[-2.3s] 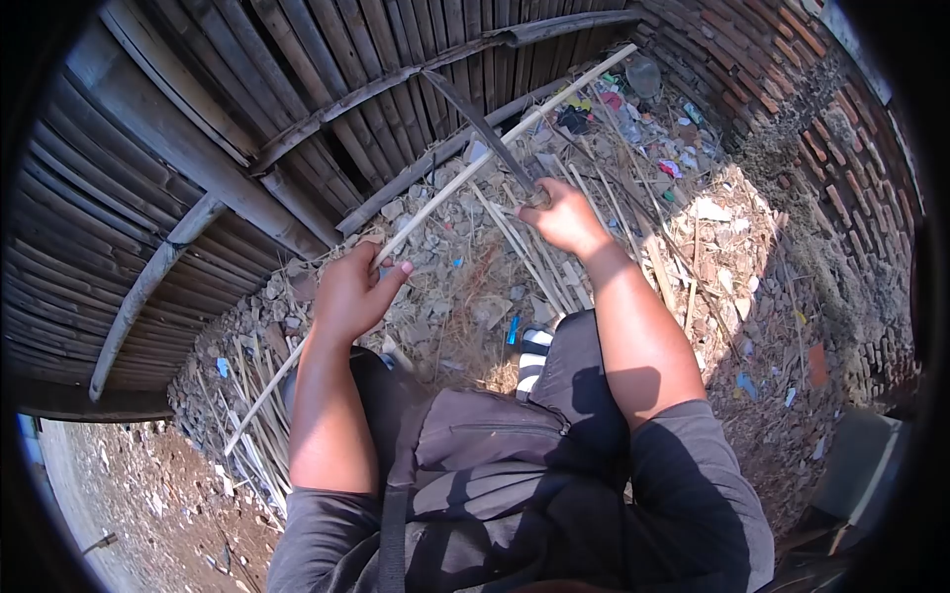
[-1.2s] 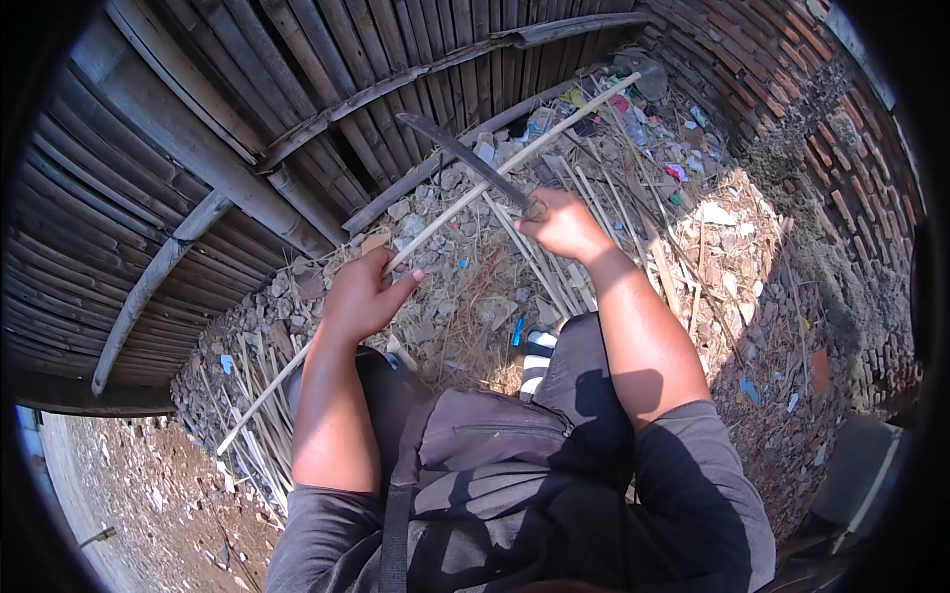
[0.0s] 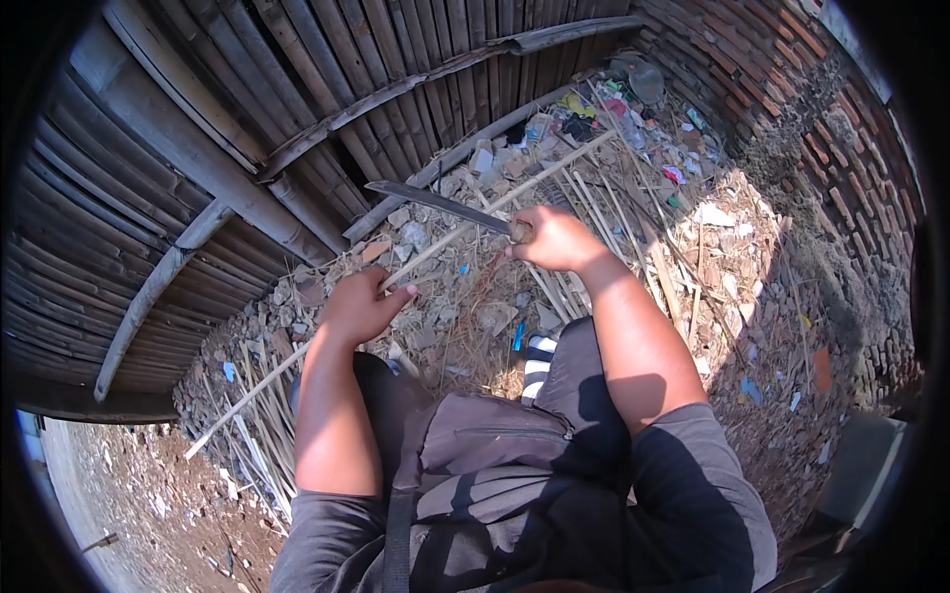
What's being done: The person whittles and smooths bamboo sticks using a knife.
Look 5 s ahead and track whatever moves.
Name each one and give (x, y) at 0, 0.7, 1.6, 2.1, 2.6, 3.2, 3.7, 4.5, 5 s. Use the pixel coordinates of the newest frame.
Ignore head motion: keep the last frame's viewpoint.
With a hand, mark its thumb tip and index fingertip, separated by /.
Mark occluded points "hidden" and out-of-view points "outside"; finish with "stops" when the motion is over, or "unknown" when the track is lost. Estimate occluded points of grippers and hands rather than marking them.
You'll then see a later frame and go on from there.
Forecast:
long-bladed knife: (453, 208) (454, 209) (511, 141) (479, 158) (427, 239) (446, 205) (484, 161) (472, 179) (453, 201)
thin pale bamboo stick: (398, 274) (410, 259) (426, 234) (424, 243) (423, 253) (419, 250) (418, 248) (411, 256) (414, 257)
right hand: (510, 251)/(521, 222) (511, 250)/(515, 220) (544, 213)/(556, 194) (524, 226)/(534, 207) (499, 267)/(502, 238) (507, 252)/(515, 227) (525, 230)/(540, 204) (520, 240)/(527, 213) (512, 250)/(520, 222)

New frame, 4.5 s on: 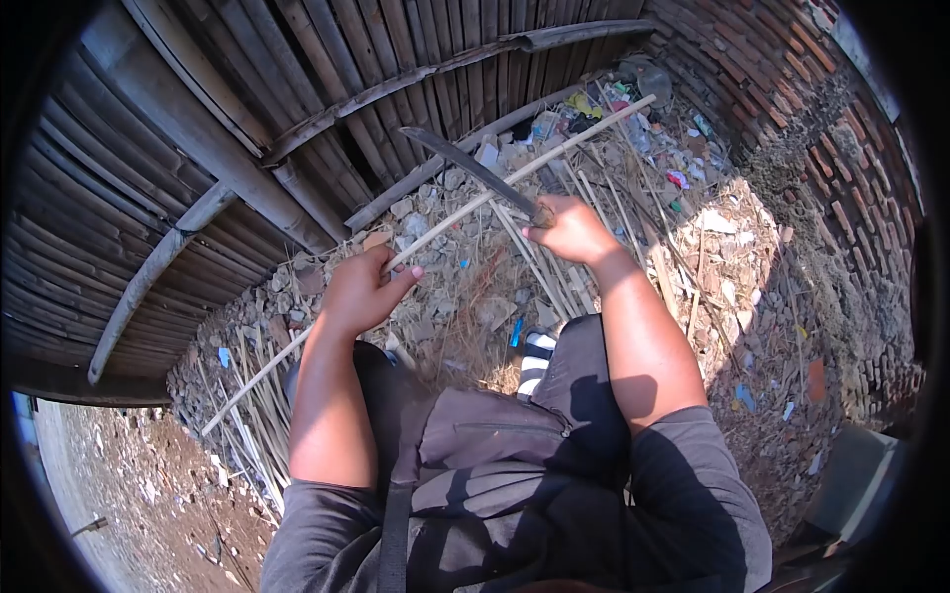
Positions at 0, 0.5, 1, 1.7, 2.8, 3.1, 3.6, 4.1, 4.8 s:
long-bladed knife: (479, 172) (459, 193) (465, 190) (452, 224) (457, 210) (456, 212) (459, 222) (455, 228) (468, 198)
thin pale bamboo stick: (416, 246) (419, 247) (414, 253) (410, 277) (409, 266) (409, 266) (405, 273) stops
left hand: (422, 273)/(391, 274) (426, 274)/(397, 273) (427, 278)/(396, 274) (437, 291)/(409, 280) (430, 283)/(400, 270) stops
right hand: (525, 235)/(532, 209) (516, 245)/(525, 217) (519, 243)/(528, 212) (506, 264)/(512, 234) (513, 255)/(517, 223) (513, 256)/(517, 225) (512, 262)/(518, 226) (510, 265)/(514, 231) (521, 248)/(524, 219)

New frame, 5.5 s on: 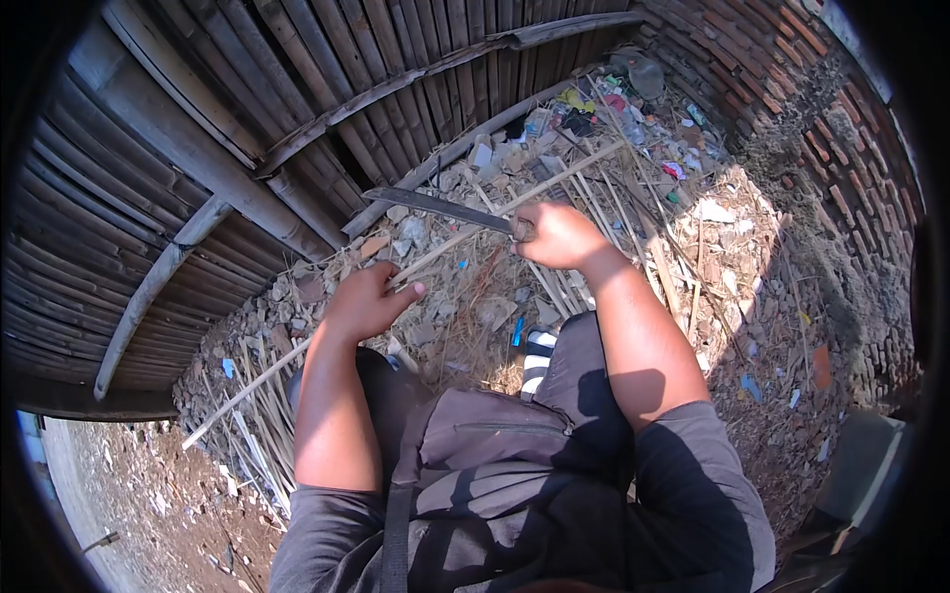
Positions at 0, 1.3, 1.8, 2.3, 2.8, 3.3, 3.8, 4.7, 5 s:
long-bladed knife: (450, 211) (508, 145) (477, 169) (460, 167) (477, 155) (532, 115) (524, 126) (433, 214) (541, 114)
thin pale bamboo stick: (401, 276) (396, 275) (416, 242) (433, 230) (445, 212) (444, 211) (427, 216) (449, 228) (431, 220)
left hand: (424, 288)/(393, 280) (416, 286)/(389, 281) (413, 278)/(388, 280) (419, 277)/(396, 284) (415, 271)/(395, 276) (410, 269)/(387, 272) (405, 269)/(383, 271) (434, 280)/(407, 284) (415, 282)/(389, 288)
right hand: (516, 253)/(519, 228) (543, 212)/(551, 190) (530, 228)/(534, 202) (529, 229)/(527, 202) (534, 222)/(534, 194) (553, 195)/(562, 173) (545, 201)/(558, 180) (514, 257)/(503, 221) (541, 197)/(551, 180)

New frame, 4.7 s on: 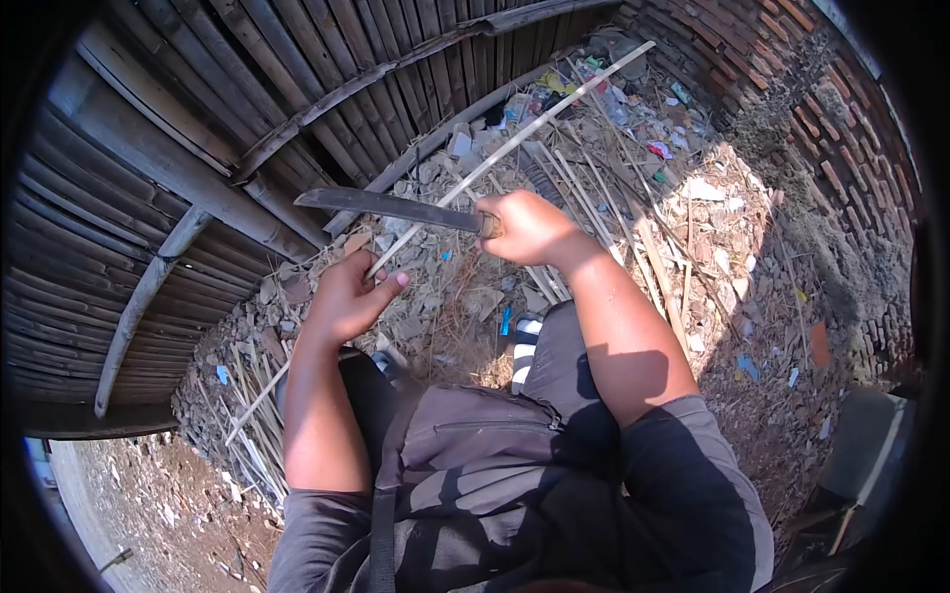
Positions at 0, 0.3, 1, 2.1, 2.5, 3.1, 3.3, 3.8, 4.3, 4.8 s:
long-bladed knife: (404, 209) (511, 98) (549, 98) (414, 179) (525, 88) (477, 126) (419, 173) (503, 101) (473, 121) (395, 221)
thin pale bamboo stick: (420, 222) (402, 215) (403, 222) (410, 213) (406, 200) (400, 210) (409, 205) (409, 195) (403, 201) (418, 196)
left hand: (407, 276)/(382, 281) (388, 280)/(364, 287) (383, 270)/(353, 279) (379, 267)/(355, 270) (383, 260)/(358, 256) (394, 266)/(361, 253) (393, 266)/(360, 253) stops
right hand: (489, 247)/(477, 211) (515, 184)/(526, 165) (543, 175)/(554, 163) (492, 219)/(490, 196) (531, 172)/(539, 161) (520, 196)/(526, 175) (500, 221)/(494, 194) (527, 183)/(542, 164) (514, 194)/(527, 168) (480, 241)/(479, 217)

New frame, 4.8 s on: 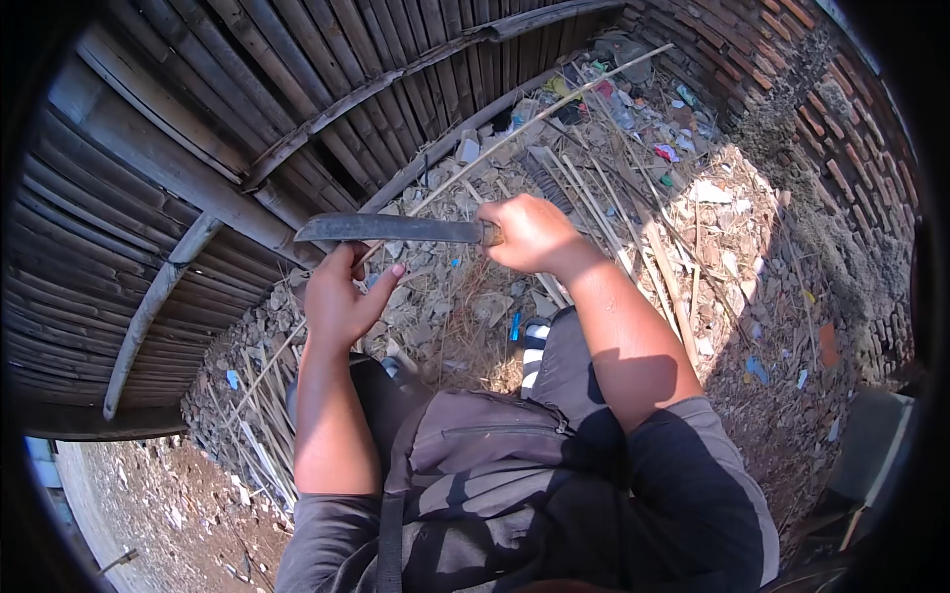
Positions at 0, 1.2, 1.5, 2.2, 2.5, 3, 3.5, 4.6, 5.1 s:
long-bladed knife: (404, 228) (423, 189) (423, 171) (582, 248) (520, 338) (702, 214) (634, 226) (554, 287) (495, 333)
thin pale bamboo stick: (426, 203) (443, 215) (435, 187) (441, 381) (442, 442) (432, 434) (410, 452) (570, 280) (527, 329)
left hand: (398, 270)/(365, 255) (404, 283)/(380, 277) (387, 292)/(362, 289) (357, 495)/(339, 496) (362, 529)/(341, 529) (340, 541)/(328, 540) (343, 530)/(328, 529) (434, 395)/(411, 404) (392, 438)/(371, 443)
right hand: (488, 248)/(487, 224) (505, 232)/(501, 202) (506, 228)/(509, 207) (614, 370)/(634, 339) (615, 396)/(630, 373) (690, 341)/(704, 322) (653, 347)/(660, 324) (642, 334)/(648, 313) (610, 358)/(615, 337)

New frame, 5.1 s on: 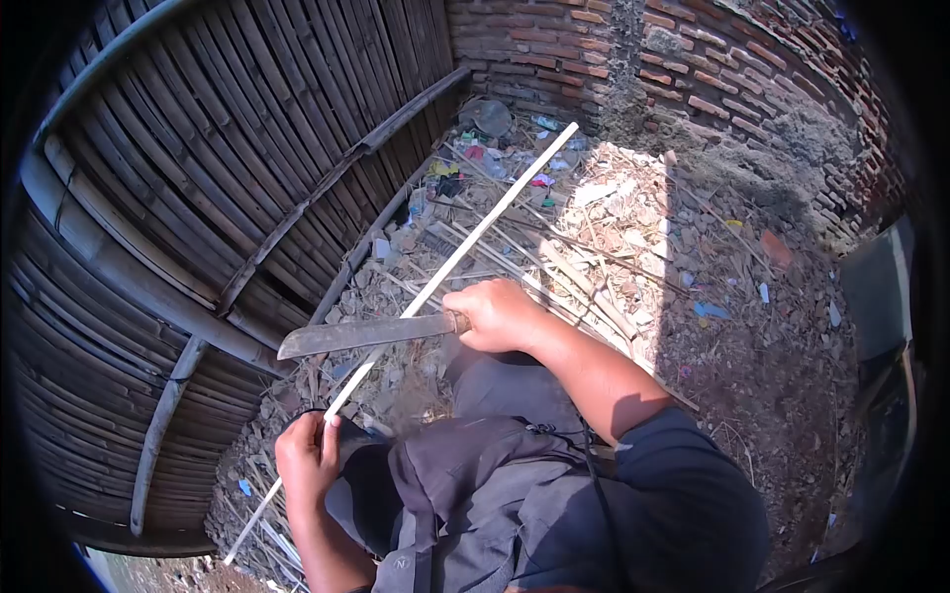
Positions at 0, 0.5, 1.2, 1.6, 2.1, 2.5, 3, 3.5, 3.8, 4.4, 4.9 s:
long-bladed knife: (377, 332) (361, 363) (583, 256) (584, 304) (582, 328) (584, 325) (580, 334) (583, 338) (589, 341) (603, 333) (618, 322)
thin pale bamboo stick: (398, 325) (374, 367) (295, 558) hidden hidden hidden hidden hidden hidden hidden hidden
left hand: (333, 420)/(322, 428) (330, 441)/(320, 449) (338, 586)/(323, 590) (390, 567)/(371, 570) (419, 491)/(402, 495) (406, 524)/(393, 529) (382, 542)/(374, 548) (374, 555)/(370, 559) (374, 557)/(371, 560) (348, 534)/(347, 534) (268, 483)/(271, 482)
right hand: (467, 326)/(463, 310) (448, 352)/(440, 336) (584, 300)/(590, 297) (604, 345)/(607, 339) (603, 359)/(606, 354) (605, 361)/(608, 353) (606, 366)/(608, 355) (609, 369)/(613, 359) (612, 368)/(616, 359) (621, 371)/(628, 361) (650, 362)/(653, 349)

